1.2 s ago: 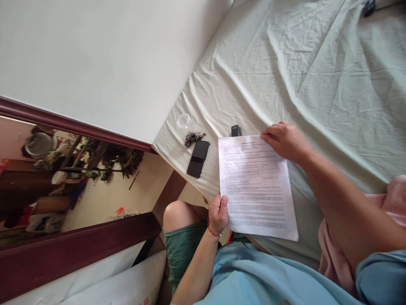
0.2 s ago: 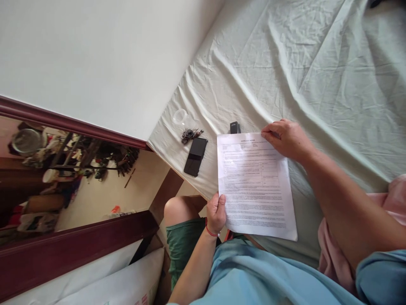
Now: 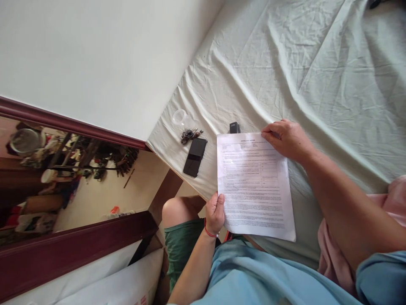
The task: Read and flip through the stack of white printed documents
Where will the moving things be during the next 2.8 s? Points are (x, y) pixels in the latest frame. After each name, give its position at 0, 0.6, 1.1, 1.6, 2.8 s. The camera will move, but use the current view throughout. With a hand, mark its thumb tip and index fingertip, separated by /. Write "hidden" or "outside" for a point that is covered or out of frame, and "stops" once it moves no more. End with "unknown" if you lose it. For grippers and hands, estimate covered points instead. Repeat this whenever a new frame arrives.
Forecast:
right hand: (264, 134)/(261, 139) (264, 133)/(260, 136) (264, 132)/(261, 134) (265, 132)/(262, 133) (271, 128)/(268, 129)

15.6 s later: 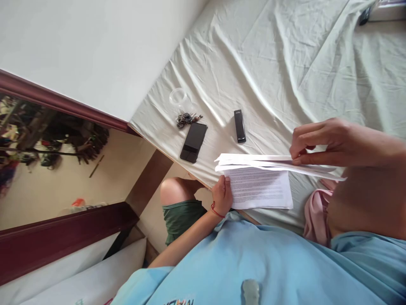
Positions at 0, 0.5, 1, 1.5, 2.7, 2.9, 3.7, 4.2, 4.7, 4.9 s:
stack of white printed documents: (260, 176) (258, 168) (259, 168) (259, 168) (259, 168) (259, 167) (263, 166) (261, 170) (270, 188) (273, 189)
left hand: (228, 176)/(226, 188) (229, 176)/(228, 188) (228, 176)/(227, 188) (228, 175)/(228, 187) (229, 176)/(229, 186) (229, 176)/(229, 186) (229, 174)/(228, 187) (229, 178)/(229, 188) (233, 191)/(234, 198) (236, 190)/(237, 198)
right hand: (298, 159)/(297, 163) (277, 131)/(281, 136) (281, 121)/(278, 131) (278, 119)/(278, 129) (276, 125)/(270, 121) (277, 126)/(275, 125) (316, 156)/(308, 158) (291, 106)/(286, 109) (264, 131)/(260, 138) (263, 134)/(265, 143)

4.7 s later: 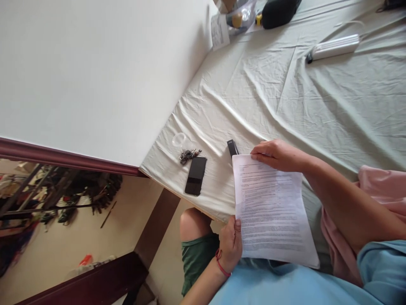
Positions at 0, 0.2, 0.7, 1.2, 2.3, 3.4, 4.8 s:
stack of white printed documents: (273, 209) (277, 209) (274, 210) (283, 218) (274, 207) (277, 201) (259, 201)
left hand: (238, 219)/(243, 227) (242, 217)/(245, 227) (237, 174)/(239, 179) (248, 179)/(247, 189) (242, 171)/(242, 179) (240, 175)/(243, 180) (223, 190)/(228, 185)
right hand: (252, 156)/(252, 162) (253, 157)/(257, 165) (248, 161)/(255, 167) (241, 168)/(245, 174) (252, 157)/(253, 161) (247, 164)/(236, 166) (265, 157)/(258, 158)

